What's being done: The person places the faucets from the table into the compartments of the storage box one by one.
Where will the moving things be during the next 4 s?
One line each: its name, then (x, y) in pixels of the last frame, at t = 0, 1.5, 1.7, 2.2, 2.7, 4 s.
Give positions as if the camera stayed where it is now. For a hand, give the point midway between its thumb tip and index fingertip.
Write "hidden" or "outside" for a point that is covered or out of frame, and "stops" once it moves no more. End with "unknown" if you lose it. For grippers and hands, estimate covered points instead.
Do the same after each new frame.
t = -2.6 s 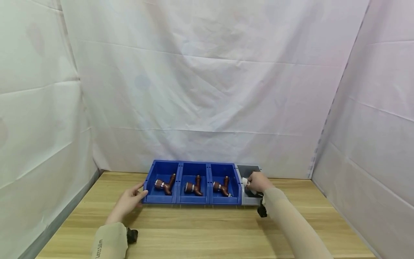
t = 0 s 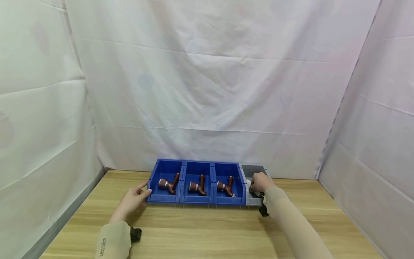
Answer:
right hand: (252, 192) (252, 192) (253, 191) (251, 187) (257, 182) (281, 198)

